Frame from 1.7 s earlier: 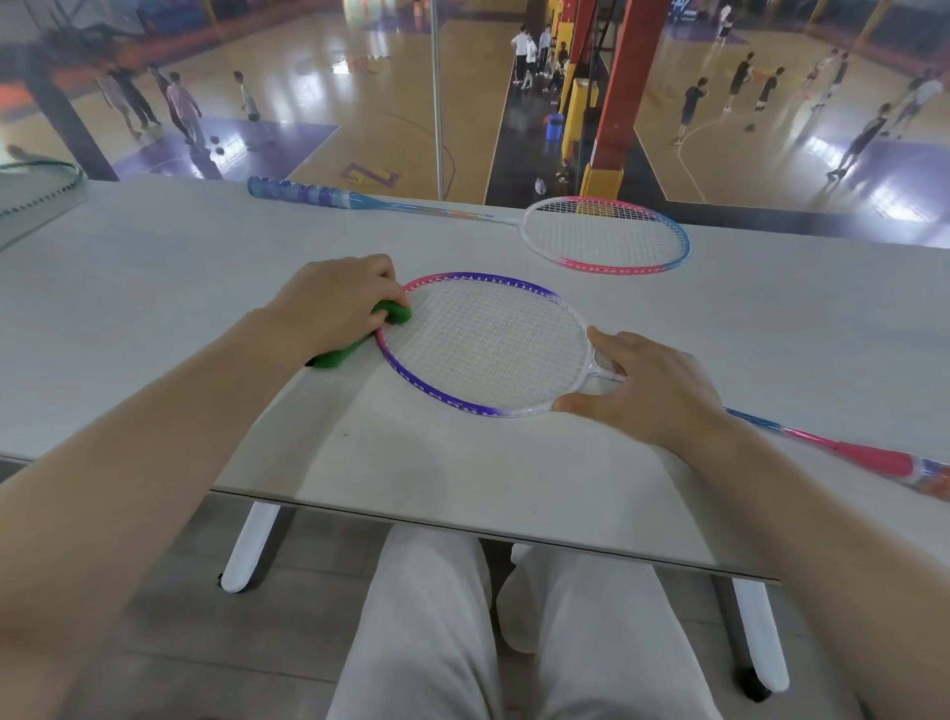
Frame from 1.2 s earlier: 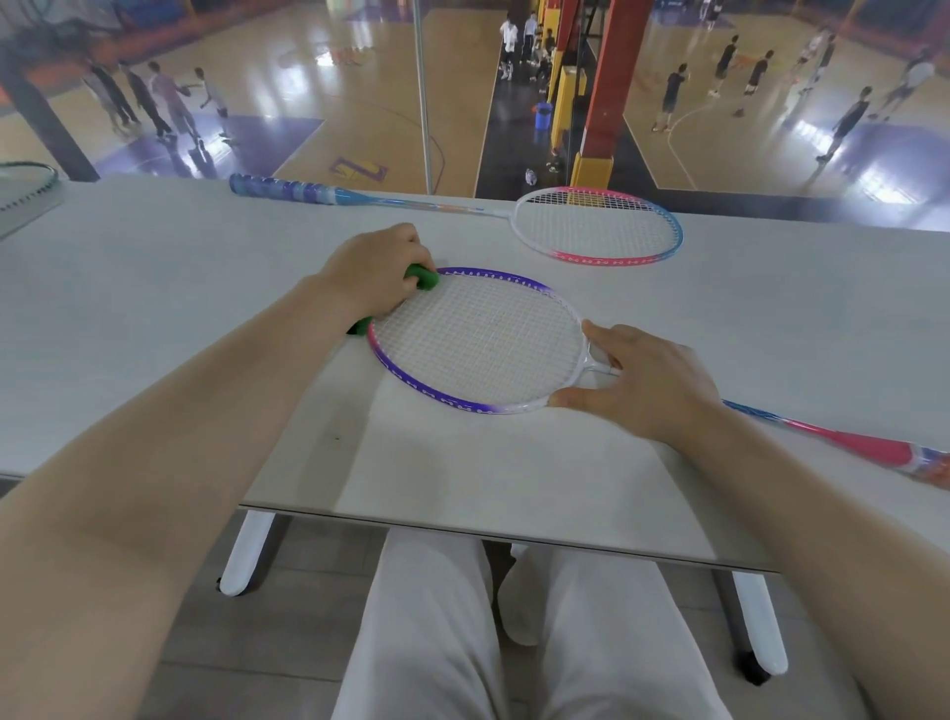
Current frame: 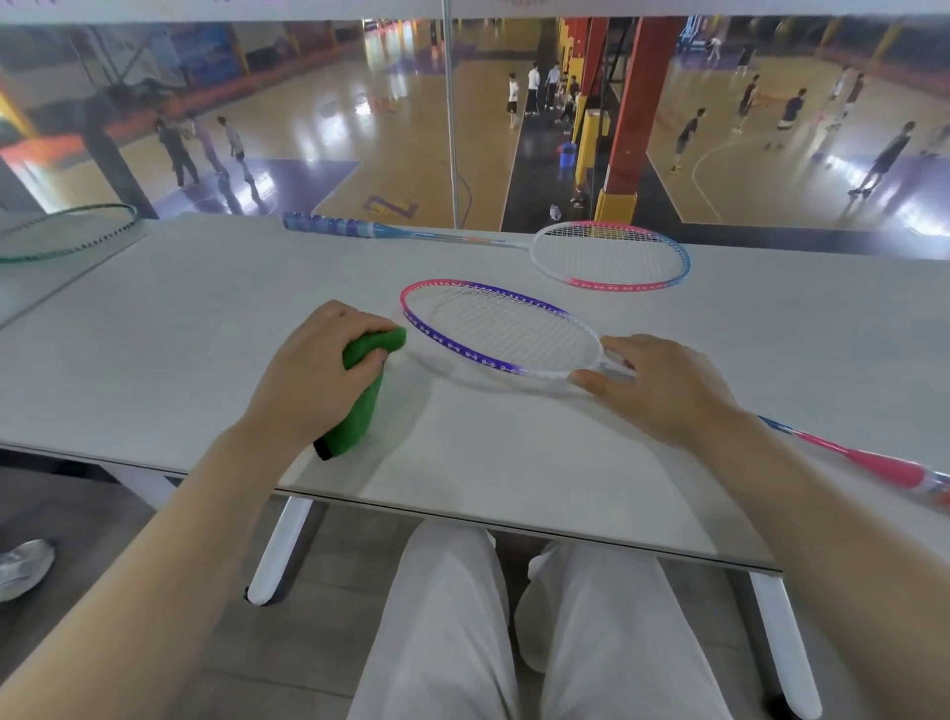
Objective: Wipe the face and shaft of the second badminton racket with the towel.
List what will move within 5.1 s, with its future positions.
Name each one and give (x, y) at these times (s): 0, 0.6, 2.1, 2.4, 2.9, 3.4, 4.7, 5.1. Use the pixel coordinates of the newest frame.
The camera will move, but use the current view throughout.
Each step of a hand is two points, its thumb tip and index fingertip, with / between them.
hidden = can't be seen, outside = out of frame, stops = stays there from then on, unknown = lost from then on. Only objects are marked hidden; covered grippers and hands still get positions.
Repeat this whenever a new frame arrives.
purple, pink and white badminton racket: (508, 328) (516, 272) (493, 391) (493, 380) (493, 371) (494, 368) (497, 360) (504, 362)
green towel with black trim: (362, 390) (373, 369) (527, 355) (541, 368) (531, 417) (516, 429) (488, 412) (505, 332)
left hand: (378, 346)/(394, 327) (392, 320)/(407, 296) (551, 298)/(560, 286) (562, 332)/(575, 319) (554, 375)/(569, 367) (536, 378)/(545, 372) (507, 367)/(526, 353) (513, 299)/(514, 297)
right hand: (578, 370)/(592, 353) (616, 285)/(620, 325) (588, 364)/(610, 387) (569, 414)/(598, 378) (562, 416)/(571, 352) (559, 414)/(570, 350) (559, 407)/(574, 336) (561, 398)/(572, 343)

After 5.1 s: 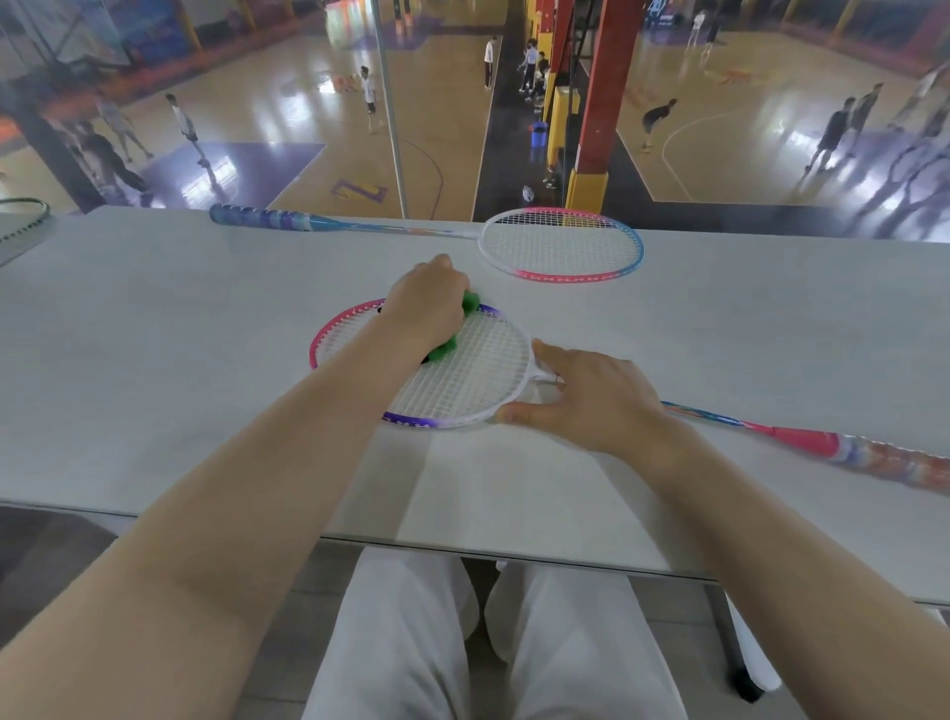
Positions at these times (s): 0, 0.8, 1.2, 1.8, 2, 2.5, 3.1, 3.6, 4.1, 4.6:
green towel with black trim: (448, 331) (383, 459) (425, 350) (386, 417) (358, 458) (396, 369) (381, 362) (330, 450) (391, 335) (350, 402)
left hand: (454, 296)/(457, 293) (404, 405)/(428, 396) (434, 308)/(433, 308) (414, 372)/(430, 363) (388, 408)/(417, 394) (403, 325)/(406, 324) (412, 327)/(420, 319) (363, 404)/(382, 400) (402, 296)/(409, 295) (382, 359)/(394, 353)

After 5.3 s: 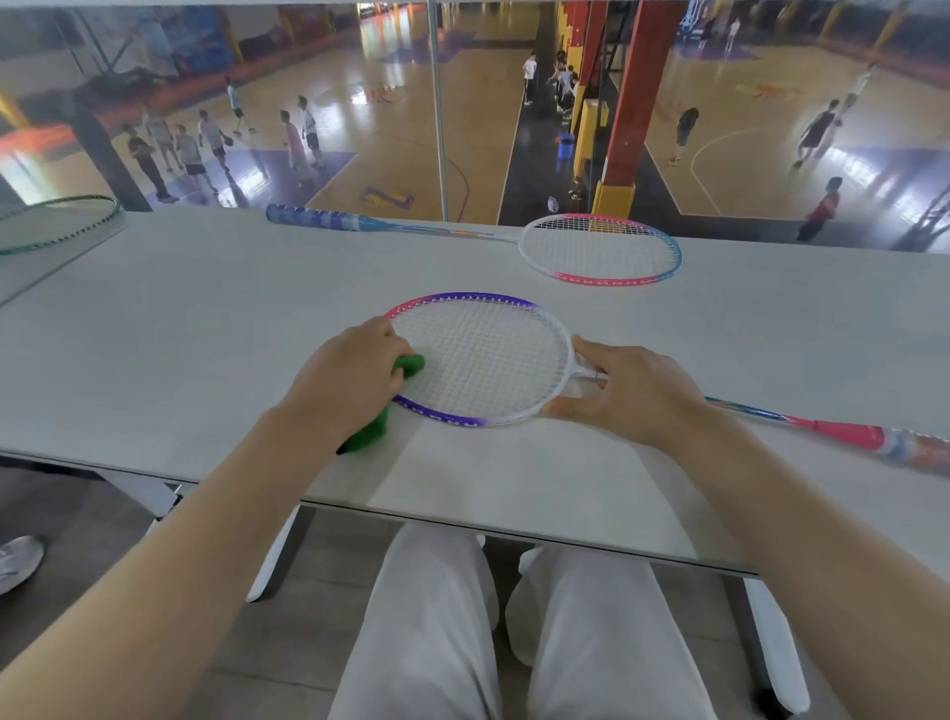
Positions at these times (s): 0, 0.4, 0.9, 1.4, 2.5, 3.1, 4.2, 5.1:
green towel with black trim: (380, 407) (404, 328) (375, 374) (337, 400) (329, 400) (427, 453) (469, 443) (444, 438)
left hand: (398, 360)/(413, 351) (422, 297)/(433, 290) (407, 347)/(417, 333) (362, 364)/(380, 345) (368, 367)/(389, 355) (463, 415)/(485, 395) (496, 398)/(515, 384) (473, 391)/(484, 379)

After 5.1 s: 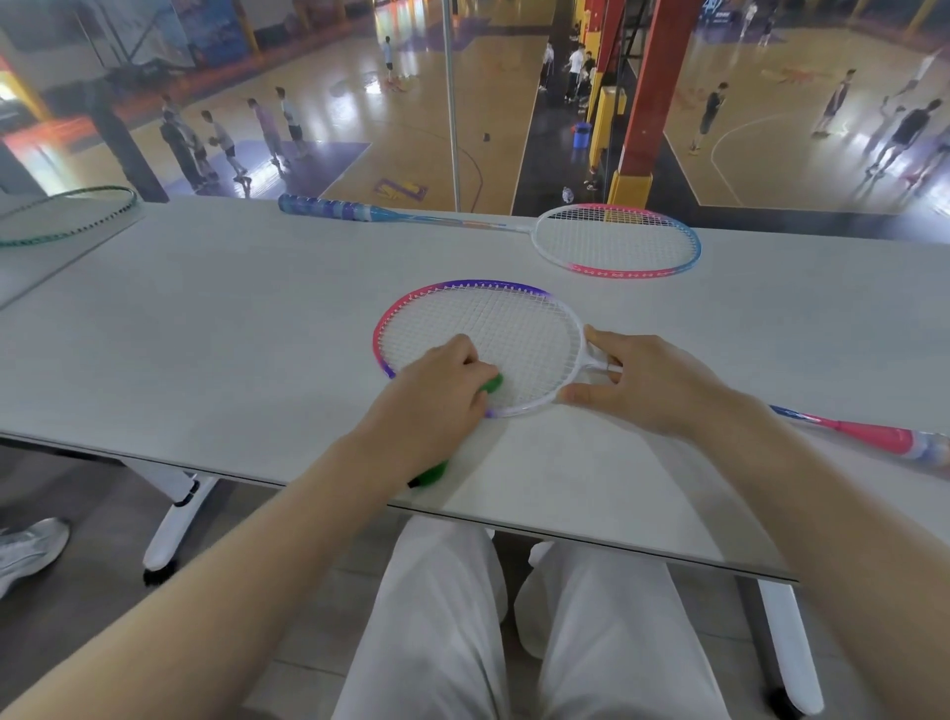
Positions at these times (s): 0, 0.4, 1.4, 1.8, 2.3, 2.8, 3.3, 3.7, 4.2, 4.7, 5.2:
green towel with black trim: (454, 430) (495, 435) (493, 428) (501, 419) (378, 357) (483, 397) (507, 395) (398, 337) (538, 377) (442, 326) (480, 333)
left hand: (483, 384)/(495, 372) (520, 385)/(532, 374) (524, 373)/(529, 368) (531, 367)/(547, 357) (392, 308)/(394, 308) (515, 345)/(523, 343) (549, 352)/(560, 345) (413, 294)/(412, 295) (568, 338)/(568, 352) (458, 287)/(461, 282) (508, 295)/(509, 296)

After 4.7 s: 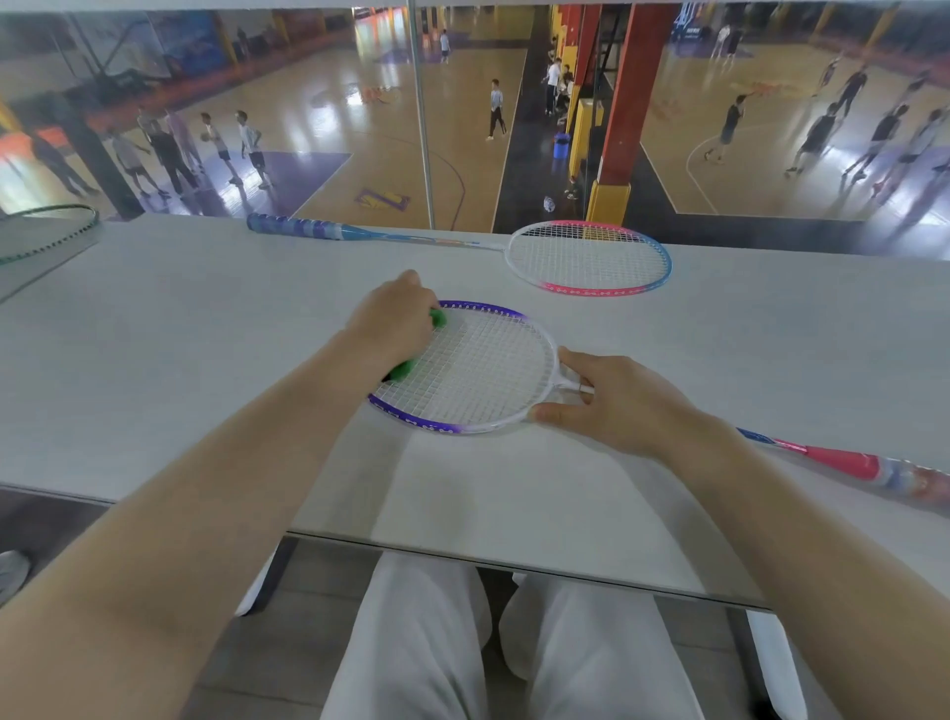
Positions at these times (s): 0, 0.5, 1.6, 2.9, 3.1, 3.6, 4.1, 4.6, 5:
purple, pink and white badminton racket: (460, 367) (465, 369) (459, 366) (523, 291) (537, 288) (526, 282) (496, 279) (472, 251) (468, 193)
green towel with black trim: (413, 349) (451, 355) (382, 343) (435, 513) (389, 434) (351, 389) (358, 448) stops
left hand: (429, 309)/(432, 304) (480, 317)/(481, 317) (398, 305)/(403, 306) (467, 464)/(492, 448) (416, 394)/(436, 383) (368, 360)/(383, 351) (432, 353)/(442, 369) (392, 282)/(425, 283) (395, 221)/(415, 224)
right hand: (531, 405)/(538, 357) (531, 405)/(538, 354) (530, 404)/(537, 347) (561, 347)/(607, 332) (569, 343)/(615, 334) (562, 333)/(604, 323) (529, 334)/(574, 319) (517, 324)/(565, 291) (549, 260)/(561, 281)

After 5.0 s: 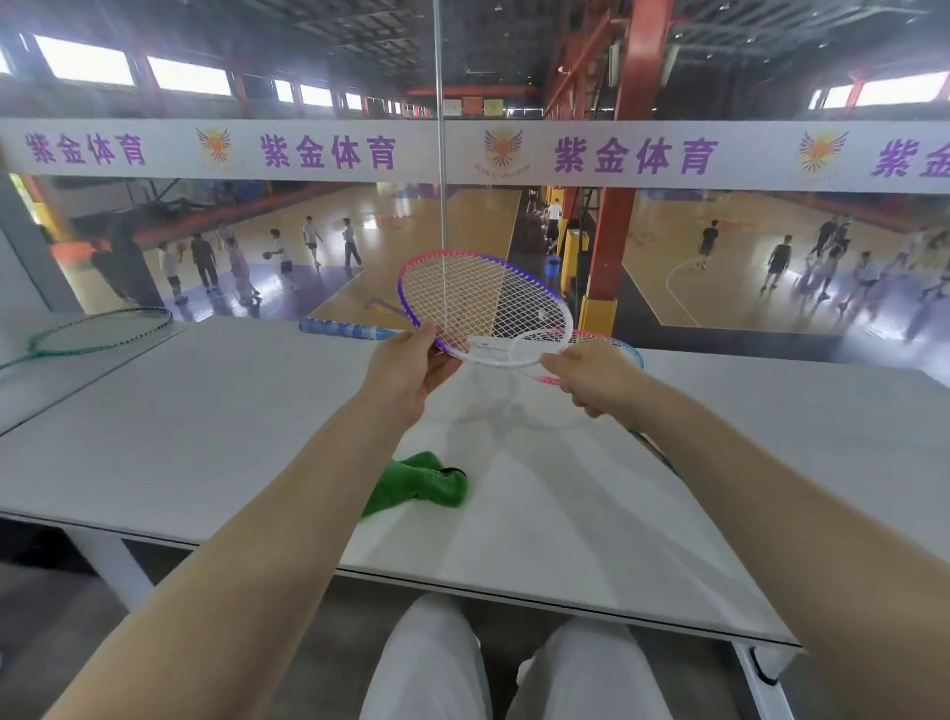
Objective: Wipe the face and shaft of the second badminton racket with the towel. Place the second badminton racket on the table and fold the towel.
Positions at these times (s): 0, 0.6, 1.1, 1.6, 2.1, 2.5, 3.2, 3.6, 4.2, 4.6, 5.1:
purple, pink and white badminton racket: (487, 309) (565, 283) (620, 311) (597, 365) (588, 413) (577, 413) (590, 431) (592, 436) stops
left hand: (435, 326)/(449, 328) (571, 405)/(578, 428) (552, 438)/(563, 448) (437, 400)/(439, 422) (415, 390)/(411, 409) (417, 393)/(416, 401) (433, 403)/(433, 405) (433, 406)/(433, 409) (420, 392)/(427, 387) (398, 425)/(389, 445) (393, 458)/(385, 448)
right hand: (544, 355)/(553, 371) (569, 345)/(561, 355) (582, 369)/(570, 372) (651, 330)/(648, 339) (667, 382)/(684, 377) (664, 403)/(662, 416) (671, 424)/(682, 426) (667, 429)/(683, 427) (651, 412)/(659, 404) (518, 436)/(511, 435) (443, 474)/(451, 482)

